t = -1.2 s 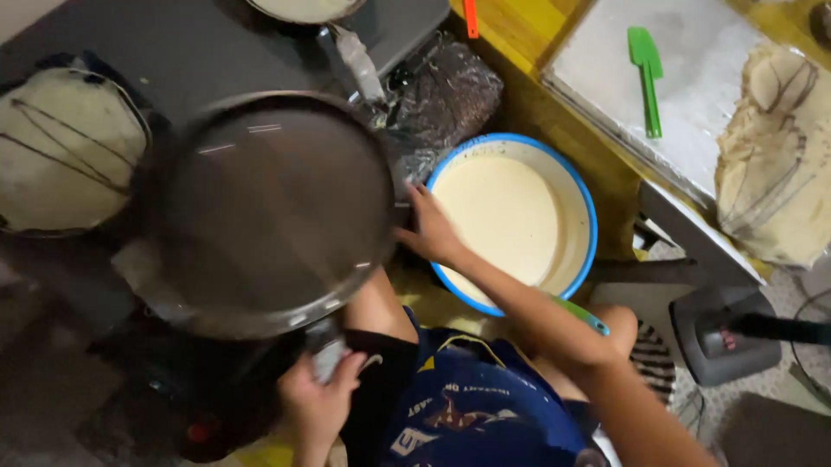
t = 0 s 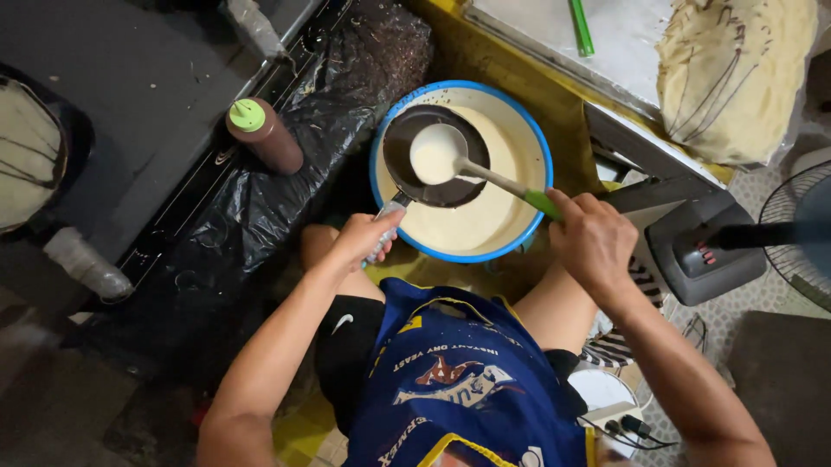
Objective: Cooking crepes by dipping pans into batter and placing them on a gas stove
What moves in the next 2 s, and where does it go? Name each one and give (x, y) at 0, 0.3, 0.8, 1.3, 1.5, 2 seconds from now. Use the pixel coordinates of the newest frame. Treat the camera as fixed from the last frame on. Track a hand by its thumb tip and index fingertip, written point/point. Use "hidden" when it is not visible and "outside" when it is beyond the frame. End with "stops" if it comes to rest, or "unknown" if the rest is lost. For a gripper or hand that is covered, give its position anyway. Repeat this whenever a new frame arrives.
small dark crepe pan with wrapped handle: (434, 157) (404, 144) (432, 118) (481, 183) (495, 177) (455, 163)
ladle with green handle: (480, 173) (484, 137) (480, 158) (510, 167) (544, 155) (559, 187)
left hand: (402, 212)/(393, 235) (382, 204)/(381, 229) (435, 222)/(435, 237) (449, 241)/(432, 257) (449, 251)/(434, 264) (406, 235)/(383, 236)
right hand: (560, 224)/(554, 193) (558, 195)/(548, 165) (562, 223)/(553, 192) (566, 231)/(569, 205) (585, 231)/(592, 199) (595, 232)/(595, 213)

